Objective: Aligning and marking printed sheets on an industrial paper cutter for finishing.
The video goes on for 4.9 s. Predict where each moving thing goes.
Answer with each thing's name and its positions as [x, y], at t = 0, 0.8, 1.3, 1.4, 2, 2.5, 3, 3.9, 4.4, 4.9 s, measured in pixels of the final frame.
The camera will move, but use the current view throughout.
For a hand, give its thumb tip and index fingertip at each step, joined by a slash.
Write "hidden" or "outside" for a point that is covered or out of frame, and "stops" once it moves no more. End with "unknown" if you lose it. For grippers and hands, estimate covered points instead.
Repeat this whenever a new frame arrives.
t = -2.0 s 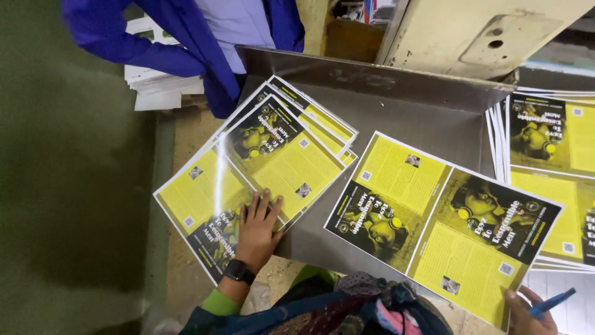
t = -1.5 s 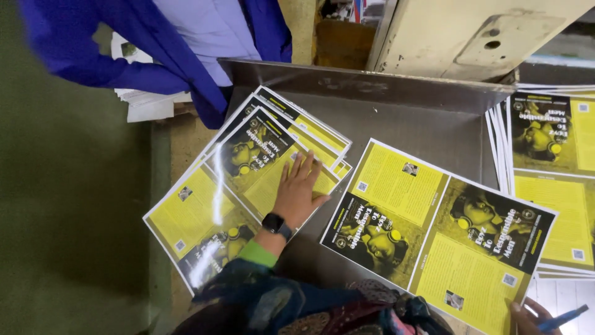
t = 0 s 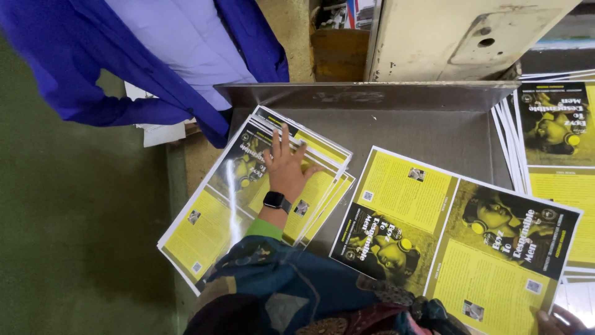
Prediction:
yellow and black printed sheet with white back: [444, 236] [459, 272] [488, 269] [490, 266] [477, 259] [452, 250] [410, 264] [370, 276] [370, 300] [367, 297]
blue utility knife: hidden outside outside outside outside outside outside outside [535, 303] [536, 280]
stack of yellow and black printed sheets: [253, 200] [245, 257] stops
yellow and black printed sheet with white back: [247, 205] [241, 261] stops
left hand: [323, 167]/[305, 147] [342, 285]/[338, 262] [345, 281]/[355, 269] [345, 278]/[355, 268] [338, 283]/[343, 264] [317, 261]/[322, 253] [314, 267]/[315, 257] [283, 278]/[281, 269] [283, 285]/[285, 278] [278, 287]/[279, 279]
right hand: [542, 316]/[554, 309] outside outside outside outside outside outside outside [499, 307]/[510, 303] [505, 279]/[509, 289]

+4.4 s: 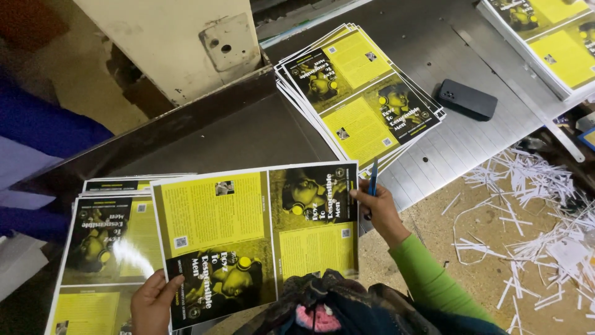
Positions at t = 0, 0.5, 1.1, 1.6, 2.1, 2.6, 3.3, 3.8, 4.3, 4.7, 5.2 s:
yellow and black printed sheet with white back: [266, 242] [262, 242] [271, 238] [284, 234] [277, 233] [264, 231] [233, 198] [241, 206] [235, 200] stops
blue utility knife: [373, 179] [368, 163] [374, 169] [383, 183] [380, 184] [382, 179] [335, 205] [330, 199] [309, 184] [291, 174] [286, 169]
left hand: [181, 277]/[180, 269] [176, 282]/[175, 274] [177, 280]/[178, 279] [191, 274]/[191, 276] [184, 271]/[180, 278] [169, 268]/[170, 259] [243, 290]/[256, 266] [281, 207]/[276, 179] [283, 210]/[284, 183] [281, 206]/[286, 182] [280, 199]/[287, 181]
right hand: [354, 194]/[360, 187] [351, 172]/[356, 178] [358, 180]/[362, 182] [367, 187]/[371, 191] [363, 192]/[370, 191] [363, 191]/[364, 186] [328, 198]/[313, 192] [320, 214]/[321, 200] [312, 194]/[309, 178] [294, 182]/[287, 171] [289, 177]/[281, 166]

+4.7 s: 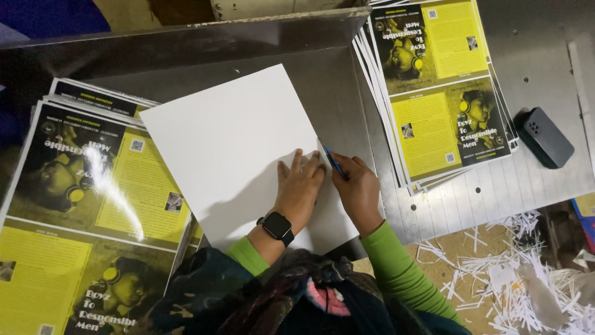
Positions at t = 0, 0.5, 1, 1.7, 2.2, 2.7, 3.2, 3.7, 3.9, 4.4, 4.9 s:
yellow and black printed sheet with white back: [253, 167] [253, 167] [255, 168] [251, 164] [246, 164] [246, 164] [256, 182] stops
blue utility knife: [334, 162] [330, 155] [333, 162] [353, 202] [370, 239] [378, 257] [349, 184] [310, 104] [306, 97] stops
left hand: [308, 195]/[322, 168] [310, 186]/[324, 168] [309, 189]/[323, 170] [323, 199]/[325, 172] [346, 217]/[327, 172] [346, 219]/[323, 170] [313, 189]/[319, 171] [282, 149]/[294, 98] [282, 138]/[292, 92] stops
right hand: [334, 173]/[330, 157] [330, 166]/[326, 149] [338, 174]/[331, 159] [361, 216]/[352, 202] [374, 250]/[367, 237] [391, 276]/[383, 257] [349, 201]/[351, 183] [313, 121]/[314, 105] [306, 109]/[306, 94] [305, 110]/[303, 94] [306, 110]/[301, 93]

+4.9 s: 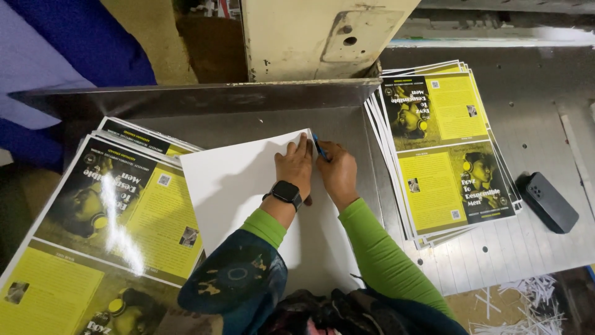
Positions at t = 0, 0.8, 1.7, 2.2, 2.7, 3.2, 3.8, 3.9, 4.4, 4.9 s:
yellow and black printed sheet with white back: [266, 225] [267, 225] [268, 228] [264, 227] [277, 227] [276, 238] [303, 278] [308, 277] [311, 273] [356, 273]
blue utility knife: [319, 148] [319, 148] [338, 203] [355, 246] [384, 259] [371, 225] [489, 214] [512, 239] outside outside
left hand: [297, 180]/[310, 143] [296, 182]/[309, 145] [300, 185]/[309, 141] [308, 202]/[309, 142] [284, 142]/[279, 136] [298, 167]/[296, 160] [359, 226]/[360, 219] [364, 231]/[364, 222] [385, 246]/[382, 239] [449, 266]/[448, 259]
right hand: [320, 159]/[317, 144] [320, 160]/[317, 145] [343, 218]/[338, 203] [361, 262]/[355, 246] [368, 260]/[373, 252] [346, 231]/[352, 228] [434, 213]/[441, 209] [454, 238]/[462, 232] outside outside/[474, 329]

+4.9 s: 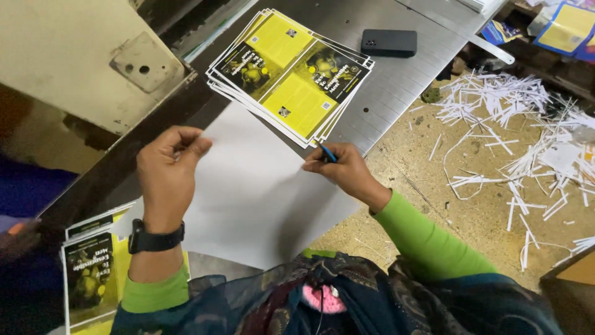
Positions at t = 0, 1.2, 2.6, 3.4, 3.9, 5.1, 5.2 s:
yellow and black printed sheet with white back: [246, 191] [244, 200] [290, 68] stops
blue utility knife: [328, 154] [313, 189] [375, 51] hidden hidden [269, 181] [277, 177]
yellow and black printed sheet with white back: [116, 307] [116, 307] [125, 303] [124, 299] [108, 321] [143, 232] [133, 233]
left hand: [208, 139]/[203, 136] [36, 147]/[23, 138] [186, 271]/[158, 263] [179, 276]/[170, 259] [152, 298]/[134, 281] [111, 220]/[116, 176] [116, 193]/[108, 155]
right hand: [302, 167]/[303, 161] [318, 192]/[301, 209] [377, 63]/[374, 60] unknown

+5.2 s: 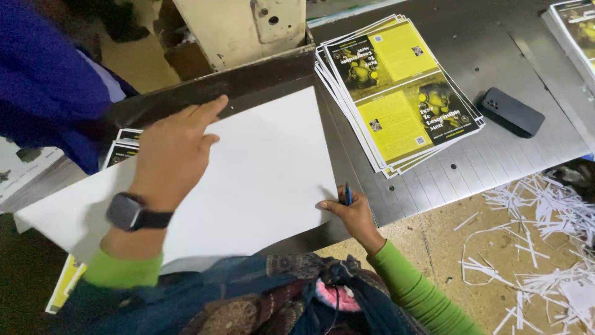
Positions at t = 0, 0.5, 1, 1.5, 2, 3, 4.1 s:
blue utility knife: [347, 195] [348, 175] [310, 137] [308, 138] [307, 138] [323, 172] [348, 221]
yellow and black printed sheet with white back: [209, 191] [240, 198] [237, 194] [237, 196] [237, 196] [236, 199] [231, 197]
left hand: [213, 143]/[227, 104] [293, 191]/[297, 144] [289, 184]/[294, 132] [289, 186]/[294, 133] [285, 175]/[293, 132] [302, 179]/[296, 136] [317, 184]/[296, 135]
right hand: [322, 206]/[329, 203] [350, 189]/[346, 170] [312, 146]/[309, 132] [311, 146]/[307, 133] [310, 148]/[306, 135] [327, 182]/[322, 168] [350, 229]/[346, 215]

